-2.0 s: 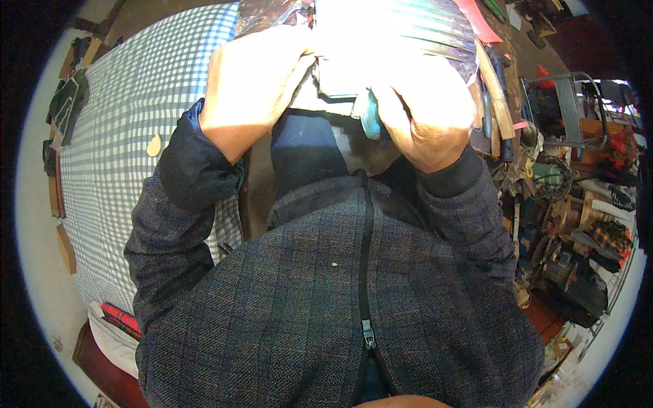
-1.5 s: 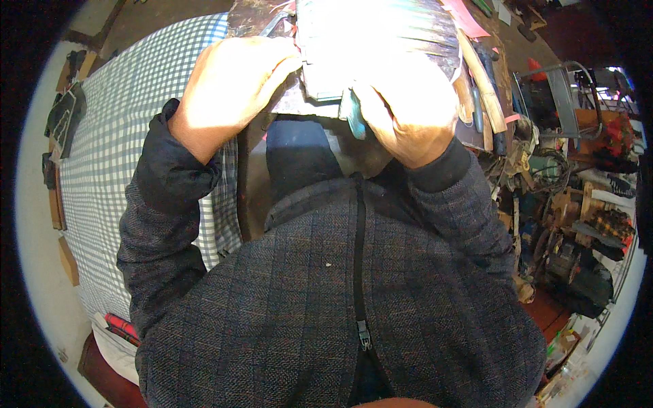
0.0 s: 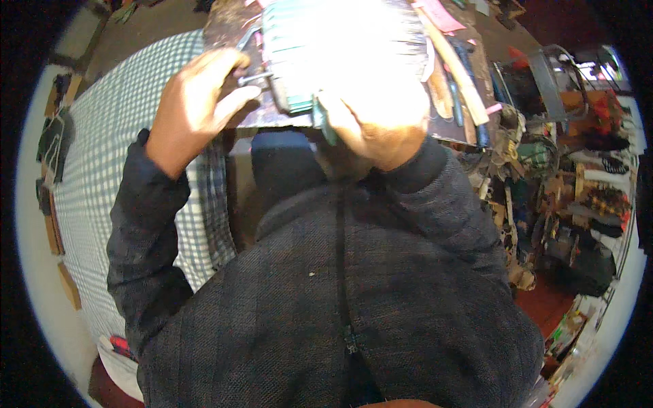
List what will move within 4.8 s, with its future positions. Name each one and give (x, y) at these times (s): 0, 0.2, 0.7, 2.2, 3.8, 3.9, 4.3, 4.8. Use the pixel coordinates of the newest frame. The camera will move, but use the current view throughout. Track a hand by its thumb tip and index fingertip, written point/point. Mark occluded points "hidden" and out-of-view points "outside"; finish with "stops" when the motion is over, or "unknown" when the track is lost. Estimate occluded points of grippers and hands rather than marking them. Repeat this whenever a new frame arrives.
left hand: (247, 87)/(242, 65) (245, 92)/(235, 74) (244, 87)/(237, 73) (250, 78)/(244, 65) (252, 86)/(245, 81) (249, 86)/(242, 81) (216, 108)/(214, 77) (223, 166)/(217, 147)
right hand: (330, 98)/(330, 79) (327, 101)/(333, 88) (334, 96)/(332, 78) (334, 92)/(337, 78) (328, 97)/(328, 78) (334, 95)/(333, 78) (453, 14)/(449, 11) (389, 0)/outside

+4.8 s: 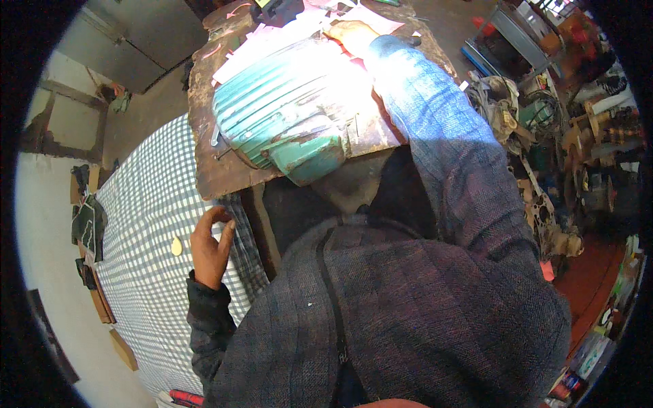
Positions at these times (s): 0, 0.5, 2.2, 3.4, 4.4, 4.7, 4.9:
left hand: (231, 224)/(223, 210) (237, 230)/(231, 218) (246, 228)/(237, 214) (250, 229)/(242, 216) stops
right hand: (322, 34)/(322, 33) (319, 39)/(314, 39) (338, 34)/(336, 35) (343, 27)/(337, 24) (339, 32)/(330, 29) stops

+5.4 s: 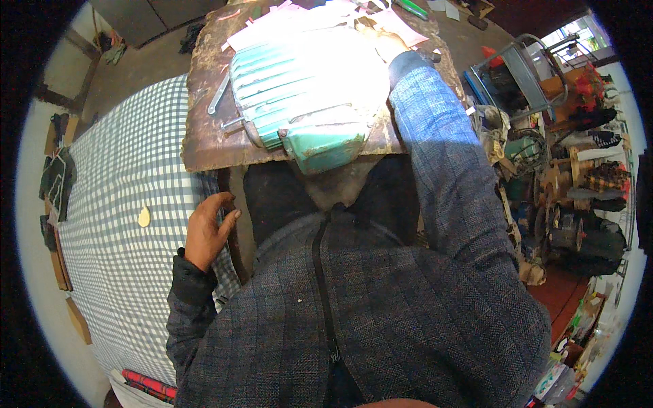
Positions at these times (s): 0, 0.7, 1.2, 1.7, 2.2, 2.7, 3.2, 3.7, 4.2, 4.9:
left hand: (236, 214)/(229, 198) (236, 215)/(230, 199) (239, 213)/(232, 199) (241, 211)/(234, 193) (189, 127)/(178, 96) (186, 101)/(186, 92) (198, 70)/(205, 80) (229, 66)/(230, 74) (234, 65)/(236, 71) (236, 62)/(244, 58)
right hand: (365, 38)/(358, 30) (363, 32)/(355, 25) (364, 46)/(355, 40) (370, 42)/(364, 37) outside (265, 57)/(257, 38) (323, 54)/(310, 31) (328, 54)/(314, 31) (317, 56)/(312, 30) (319, 55)/(312, 31)

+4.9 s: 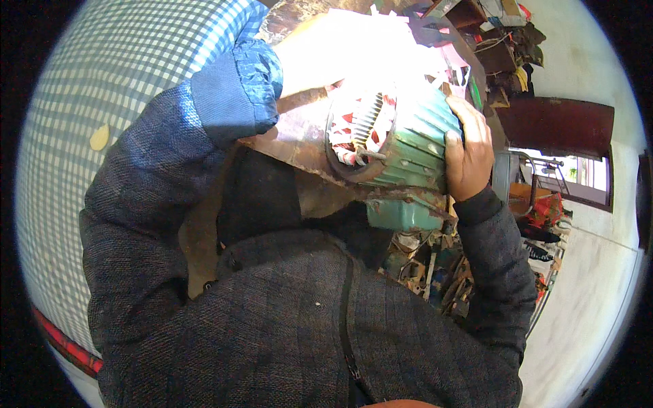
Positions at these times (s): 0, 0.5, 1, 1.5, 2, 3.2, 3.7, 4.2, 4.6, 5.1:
teal finned electric motor housing: (394, 141) (393, 139) (401, 134) (394, 131) (392, 129) stops
left hand: (373, 58)/(374, 57) (375, 56)/(379, 57) (371, 48)/(350, 52) (357, 45)/(340, 43) (346, 41)/(337, 33) (353, 45)/(343, 34) (359, 49)/(352, 37) (342, 43)/(336, 36) (340, 48)/(334, 41) (351, 45)/(348, 36)
right hand: (449, 132)/(453, 101) (447, 131)/(452, 102) (440, 125)/(446, 100) (435, 122)/(443, 95) stops

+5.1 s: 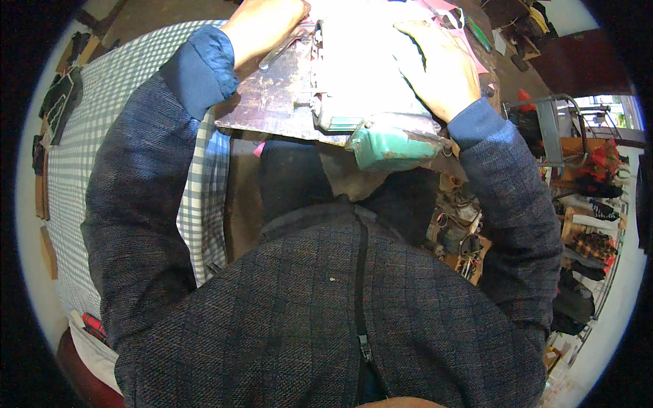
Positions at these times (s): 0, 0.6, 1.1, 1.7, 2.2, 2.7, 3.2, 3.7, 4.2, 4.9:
teal finned electric motor housing: (380, 80) (378, 80) (376, 84) (361, 75) (361, 75) (365, 82) (327, 37) (319, 25) (321, 28) (337, 35)
left hand: (302, 23)/(301, 18) (296, 26)/(297, 20) (292, 26)/(293, 17) (247, 45)/(251, 15) (304, 38)/(304, 0) (392, 81)/(409, 28) outside outside outside outside
right hand: (403, 57)/(401, 28) (411, 63)/(400, 30) (396, 54)/(396, 35) (476, 44)/(478, 31) (431, 111)/(429, 107) (418, 130)/(427, 117) (406, 123)/(418, 109) (425, 107)/(431, 99) (423, 81)/(416, 91) (466, 84)/(474, 78)

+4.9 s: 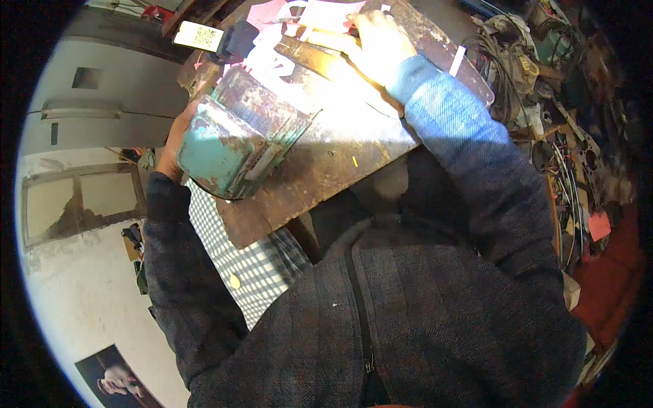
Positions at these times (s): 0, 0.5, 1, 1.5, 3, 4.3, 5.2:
teal finned electric motor housing: (245, 131) (251, 127) (253, 130) (257, 127) stops
steel bolt: (316, 113) (318, 112) hidden hidden (324, 97) stops
left hand: (202, 115)/(211, 102) (207, 109)/(216, 100) (212, 113)/(212, 100) (217, 112)/(216, 100) (215, 112)/(222, 95) (208, 106)/(219, 91) (209, 106)/(216, 91)
right hand: (346, 49)/(349, 32) (317, 91)/(320, 99) (321, 104)/(332, 114) (319, 101)/(322, 105) (321, 99)/(319, 102) (326, 94)/(335, 102) (324, 99)/(321, 97)

